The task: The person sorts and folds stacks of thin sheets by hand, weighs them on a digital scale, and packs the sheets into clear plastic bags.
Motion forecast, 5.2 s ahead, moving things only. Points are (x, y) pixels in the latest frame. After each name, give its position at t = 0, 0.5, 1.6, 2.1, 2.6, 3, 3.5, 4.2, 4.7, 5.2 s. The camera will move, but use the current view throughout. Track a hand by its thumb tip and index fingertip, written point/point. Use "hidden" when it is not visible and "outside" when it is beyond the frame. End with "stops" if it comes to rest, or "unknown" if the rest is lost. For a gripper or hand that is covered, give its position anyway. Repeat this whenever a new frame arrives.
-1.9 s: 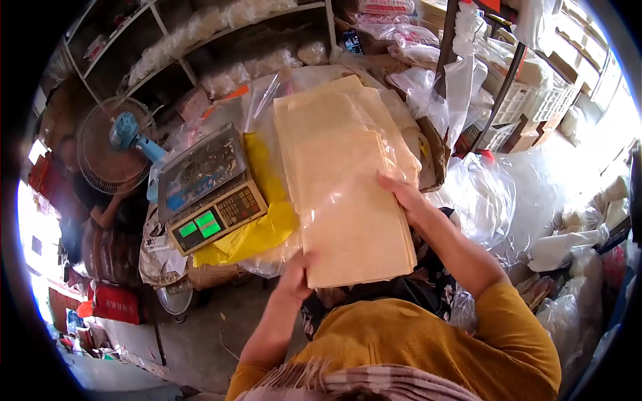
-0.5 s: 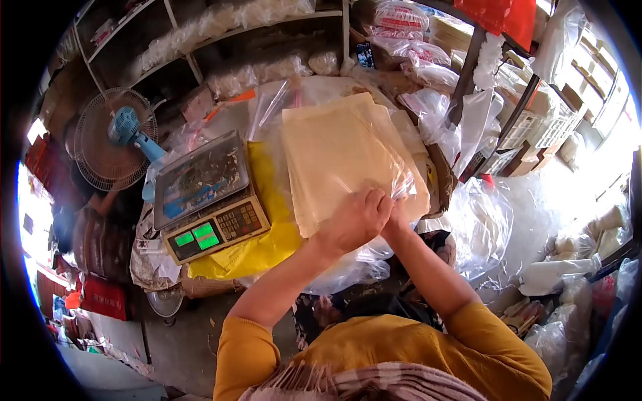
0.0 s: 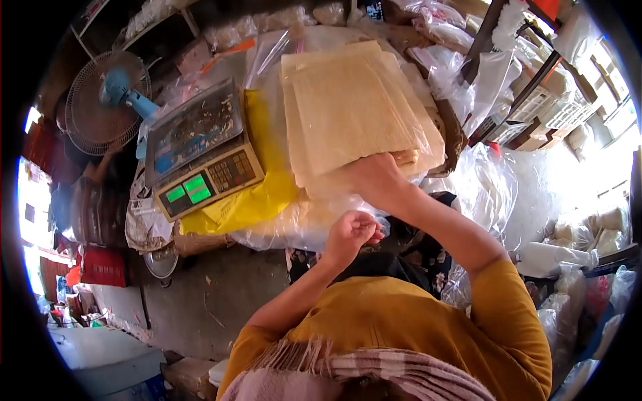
folded stack of tan sheets: (356, 115) (348, 112) (348, 112) (348, 112) (348, 112) (349, 117) (339, 115) (355, 108) (508, 189) (480, 173)
clear plastic bag: (356, 125) (349, 128) (341, 124) (347, 122) (353, 119) (354, 118) (346, 113) (359, 107) (512, 187) (480, 173)
left hand: (371, 223)/(371, 217) (313, 198)/(321, 218) (282, 188)/(306, 203) (303, 188)/(308, 201) (309, 187)/(320, 171) (296, 161)/(299, 176) (296, 162)/(299, 176) (281, 136)/(285, 135) (437, 206)/(438, 188) (352, 204)/(354, 196)
right hand: (358, 176)/(355, 168) (358, 186)/(357, 184) (306, 205)/(311, 197) (387, 229)/(392, 224) (437, 170)/(419, 146) (418, 144)/(421, 147) (373, 179)/(366, 153) (405, 109)/(401, 96) (515, 237)/(511, 224) (402, 201)/(395, 151)

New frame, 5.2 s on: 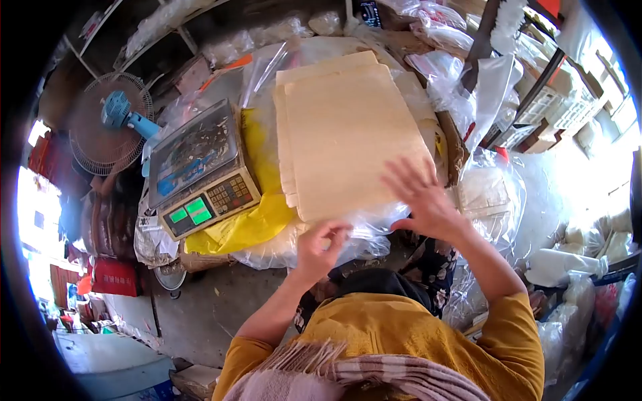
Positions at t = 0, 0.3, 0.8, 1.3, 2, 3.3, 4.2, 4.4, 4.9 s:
stack of tan sheets: (349, 140) (339, 129) (341, 133) (334, 121) (336, 39) (171, 169) (161, 174) stops
single tan sheet: hidden hidden hidden hidden hidden (299, 162) (309, 118) (247, 41) (151, 112)
left hand: (342, 233)/(344, 224) (283, 186)/(279, 178) (299, 190)/(299, 186) (283, 209)/(287, 202) (311, 210)/(316, 198) (182, 227)/(173, 222) (224, 207)/(225, 196) (215, 202)/(216, 191) (155, 193)/(184, 192)
right hand: (395, 228)/(385, 177) (357, 175)/(345, 157) (347, 220)/(327, 171) (338, 184)/(328, 165) (349, 10)/outside (252, 127)/(243, 131) (366, 101)/(357, 95) outside (126, 67)/(112, 73)

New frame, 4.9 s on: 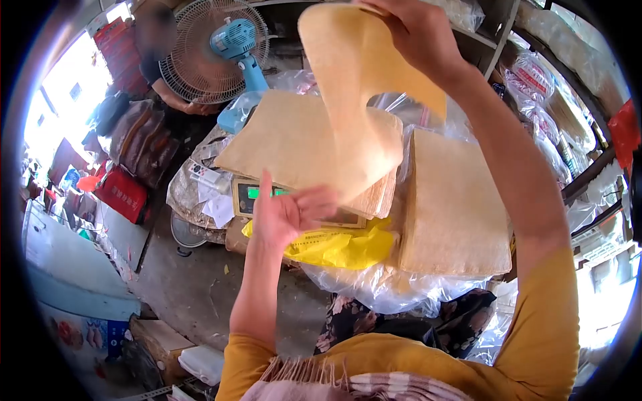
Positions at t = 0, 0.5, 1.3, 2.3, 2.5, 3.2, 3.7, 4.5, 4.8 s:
stack of tan sheets: (301, 148) (301, 148) (317, 149) (356, 187) (411, 199) (511, 181) (497, 228) (491, 222) (493, 220)
single tan sheet: (356, 85) (336, 114) (316, 143) hidden hidden hidden hidden hidden hidden

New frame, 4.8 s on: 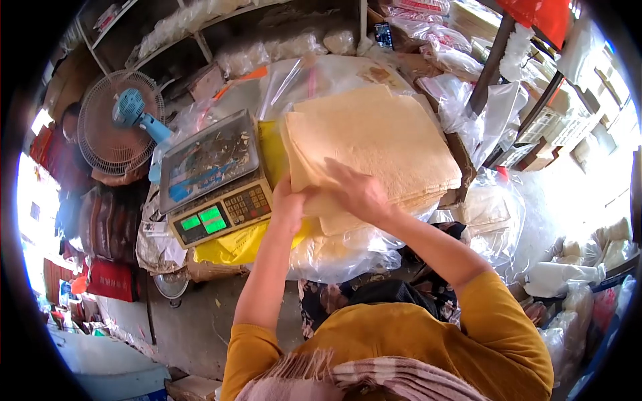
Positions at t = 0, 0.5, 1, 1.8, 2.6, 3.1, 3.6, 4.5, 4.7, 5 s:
stack of tan sheets: (371, 150) (362, 148) (348, 138) (390, 102) (395, 123) (415, 85) (390, 139) (365, 138) (363, 134) (383, 136)
clear plastic bag: hidden hidden hidden hidden hidden (307, 71) (307, 71) (299, 77) (305, 78) (301, 36)
left hand: (316, 185)/(310, 167) (282, 154)/(292, 150) (282, 156)/(279, 140) (361, 127)/(351, 113) (355, 115)/(351, 102) (402, 145)/(381, 104) (344, 105)/(331, 95) (289, 98)/(287, 95) (289, 91)/(287, 92) (270, 45)/(270, 50)
right hand: (335, 188)/(334, 158) (344, 187)/(323, 167) (428, 121)/(438, 104) (401, 106)/(399, 97) (397, 93)/(402, 94) (401, 92)/(406, 97) (400, 107)/(394, 107) (398, 128)/(401, 128) stops

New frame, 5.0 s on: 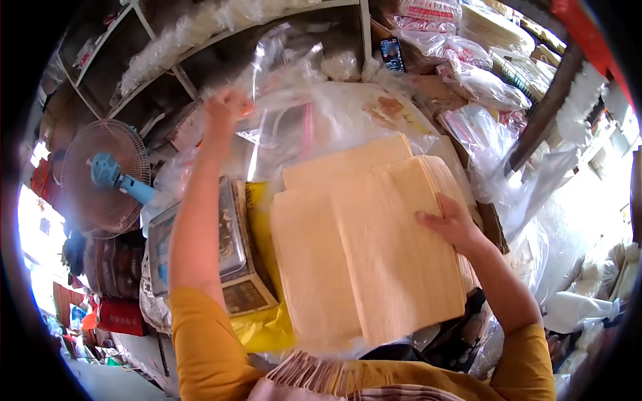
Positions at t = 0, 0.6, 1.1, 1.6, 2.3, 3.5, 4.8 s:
stack of tan sheets: (399, 246) (420, 281) (420, 281) (420, 281) (420, 281) (420, 281) (465, 343)
clear plastic bag: (281, 75) (235, 22) (323, 252) (361, 297) (363, 322) (400, 276) (373, 271)
left hand: (240, 95)/(243, 100) (42, 184)/(82, 190) (220, 231)/(236, 238) (281, 266)/(265, 246) (322, 321)/(332, 294) (390, 267)/(391, 254) (394, 243)/(389, 241)
right hand: (420, 216)/(422, 205) (459, 197)/(421, 120) (451, 271)/(424, 249) (407, 275)/(408, 277) (375, 301)/(367, 303) (443, 253)/(451, 234) (495, 349)/(497, 313)

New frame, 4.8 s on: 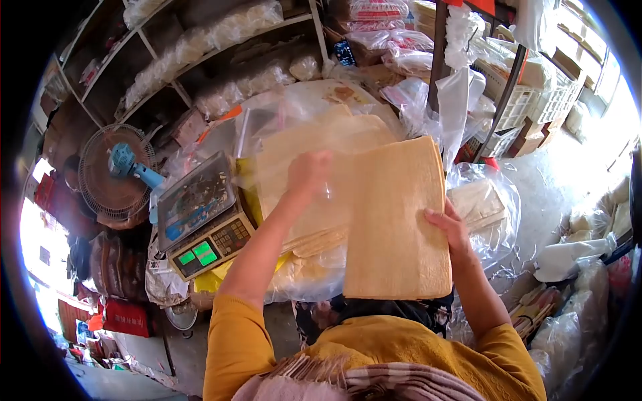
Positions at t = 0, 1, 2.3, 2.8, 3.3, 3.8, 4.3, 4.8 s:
stack of tan sheets: (397, 221) (376, 240) (347, 223) (362, 220) (345, 186) (352, 180) (340, 153) hidden
clear plastic bag: (311, 165) (351, 174) (343, 184) (357, 194) (348, 186) (354, 178) (339, 159) hidden
stack of tan sheets: (291, 185) (291, 185) (291, 185) (291, 185) (291, 185) (281, 181) (230, 83) (256, 140)
left hand: (329, 156)/(328, 158) (334, 199)/(338, 181) (343, 255)/(340, 242) (336, 270)/(344, 263) (275, 227)/(268, 216) (274, 181)/(275, 175) (204, 79)/(202, 64) (145, 145)/(150, 124)
right hand: (425, 219)/(418, 193) (401, 222)/(391, 217) (418, 253)/(395, 233) (394, 264)/(391, 250) (381, 214)/(379, 204) (382, 213)/(379, 202) (349, 209)/(344, 189) (375, 120)/(361, 117)

